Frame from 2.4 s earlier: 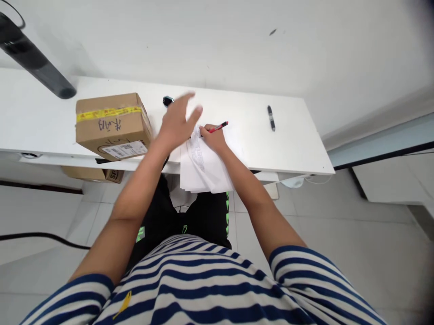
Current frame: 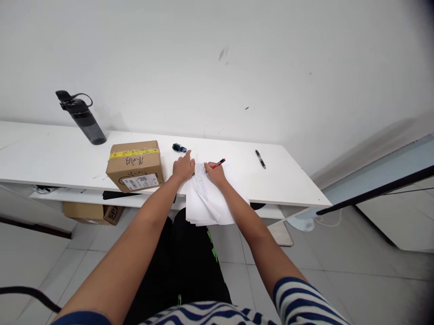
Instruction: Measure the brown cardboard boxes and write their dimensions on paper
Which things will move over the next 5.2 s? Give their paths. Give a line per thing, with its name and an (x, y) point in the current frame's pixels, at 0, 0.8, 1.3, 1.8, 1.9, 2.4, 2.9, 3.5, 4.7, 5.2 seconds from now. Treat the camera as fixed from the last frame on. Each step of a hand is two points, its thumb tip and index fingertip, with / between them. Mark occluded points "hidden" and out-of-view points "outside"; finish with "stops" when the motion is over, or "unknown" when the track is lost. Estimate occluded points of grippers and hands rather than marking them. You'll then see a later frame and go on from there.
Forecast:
yellow tape measure: hidden (191, 165) (187, 169) (187, 168) (185, 167) (171, 163) (114, 130) (121, 155) (123, 141) (128, 145)
red pen: (216, 165) (226, 169) (208, 159) (205, 159) (204, 160) (207, 166) stops
small cardboard box with yellow tape and white label: (136, 166) (136, 166) (136, 166) (136, 166) (136, 166) (136, 166) (136, 166) (145, 177) (142, 172) (149, 174)
left hand: (192, 160)/(189, 151) (195, 163)/(192, 154) (187, 162)/(184, 155) (182, 156)/(184, 157) (182, 154)/(185, 157) (140, 154)/(165, 138) (102, 154)/(104, 158) (117, 167)/(113, 159) (117, 167)/(99, 159) (131, 168)/(132, 159)
right hand: (205, 164)/(209, 172) (212, 160)/(212, 166) (214, 163)/(217, 158) (211, 161)/(211, 157) (210, 160)/(209, 157) (178, 164)/(164, 166) (111, 144)/(120, 130) (127, 166)/(125, 153) (118, 148)/(125, 133) (126, 149)/(124, 138)

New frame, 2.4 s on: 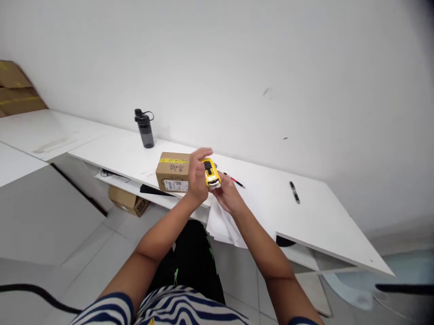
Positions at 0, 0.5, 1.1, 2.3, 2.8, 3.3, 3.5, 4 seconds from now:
yellow tape measure: (212, 173) (174, 140) (171, 158) (174, 148) (175, 152) (188, 174) stops
small cardboard box with yellow tape and white label: (174, 172) (174, 172) (180, 179) (179, 175) (184, 177) stops
left hand: (195, 163)/(211, 154) (160, 156)/(158, 158) (165, 167)/(162, 160) (164, 166)/(153, 158) (174, 169)/(176, 162) stops
right hand: (217, 176)/(204, 175) (170, 151)/(176, 141) (172, 167)/(173, 157) (170, 153)/(176, 142) (174, 154)/(174, 146) (184, 177)/(185, 165) stops

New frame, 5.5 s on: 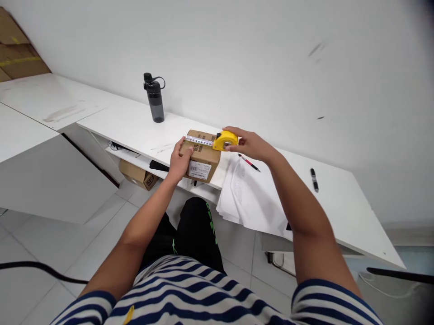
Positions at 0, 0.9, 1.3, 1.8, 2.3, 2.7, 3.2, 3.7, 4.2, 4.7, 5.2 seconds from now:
yellow tape measure: (226, 141) (238, 152) (239, 147) (195, 119) (296, 164) (292, 166) stops
red pen: (249, 162) (249, 162) (249, 162) (249, 162) (249, 162) (249, 162) (270, 166) stops
small cardboard box with yellow tape and white label: (201, 156) (203, 156) (202, 156) (197, 159) (201, 146) stops
left hand: (191, 148)/(185, 137) (191, 147)/(187, 138) (189, 146)/(185, 137) (187, 146)/(173, 135) (243, 172)/(239, 161) (246, 180)/(239, 164) (246, 182)/(241, 166) (249, 182)/(243, 165) unknown
right hand: (226, 148)/(220, 131) (238, 162)/(234, 149) (238, 157)/(236, 145) (190, 129)/(186, 110) (300, 156)/(297, 166) (291, 160)/(297, 157) (255, 159)/(259, 162) (247, 164)/(248, 171) (249, 164)/(250, 171) stops

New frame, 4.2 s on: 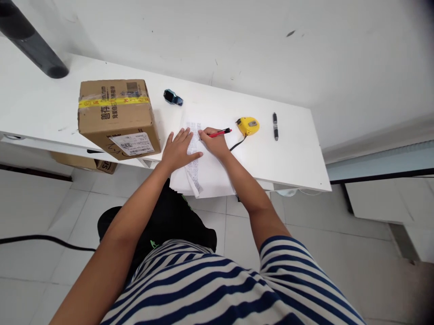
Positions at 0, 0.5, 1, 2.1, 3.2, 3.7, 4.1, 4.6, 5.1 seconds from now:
yellow tape measure: (248, 125) (248, 125) (248, 125) (248, 125) (232, 125) (39, 112) (60, 111) (101, 122) (171, 113)
red pen: (216, 134) (217, 134) (217, 135) (200, 149) (174, 167) stops
small cardboard box with yellow tape and white label: (119, 118) (119, 118) (119, 118) (119, 118) (137, 137) (141, 143) (143, 146) (143, 140) (141, 135)
right hand: (200, 131)/(203, 140) (201, 131)/(204, 140) (201, 133)/(205, 142) (198, 136)/(197, 135) (226, 122)/(243, 113) (85, 117)/(55, 72) (93, 117)/(79, 73) (130, 122)/(119, 96) (181, 118)/(179, 92)

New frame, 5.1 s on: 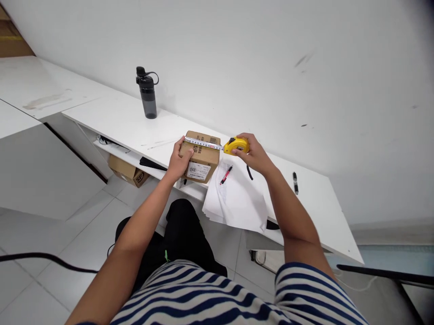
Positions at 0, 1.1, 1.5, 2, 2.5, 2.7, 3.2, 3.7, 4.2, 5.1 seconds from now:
yellow tape measure: (237, 146) (217, 126) (203, 124) (201, 125) (209, 147) (213, 155) (212, 161) (207, 161) (204, 158) (211, 151)
left hand: (192, 149)/(184, 137) (193, 149)/(183, 139) (186, 129)/(176, 120) (194, 138)/(200, 134) stops
right hand: (234, 151)/(236, 138) (211, 128)/(222, 108) (198, 127)/(200, 117) (197, 128)/(197, 122) (205, 149)/(205, 139) (210, 159)/(211, 145) (210, 165)/(210, 153) (206, 164)/(208, 154) (206, 163)/(206, 156) (210, 155)/(209, 147)

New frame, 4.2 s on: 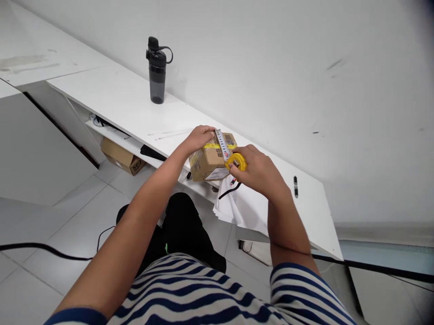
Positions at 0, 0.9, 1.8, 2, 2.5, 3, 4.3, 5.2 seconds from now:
yellow tape measure: (237, 162) (244, 155) (231, 128) (213, 130) (203, 134) (243, 140) (251, 145) (207, 132)
small cardboard box with yellow tape and white label: (212, 157) (212, 156) (206, 146) (211, 152) (212, 156) (214, 151) (214, 151) (217, 147)
left hand: (213, 136)/(219, 133) (214, 135)/(219, 131) (181, 135)/(175, 129) (186, 138)/(180, 134) (205, 145)/(190, 130) (204, 145)/(193, 130) (204, 145)/(195, 130) unknown
right hand: (233, 165)/(230, 157) (239, 157)/(235, 147) (230, 130)/(233, 114) (215, 131)/(216, 117) (207, 136)/(198, 122) (243, 143)/(238, 130) (253, 150)/(247, 137) (209, 134)/(200, 119)

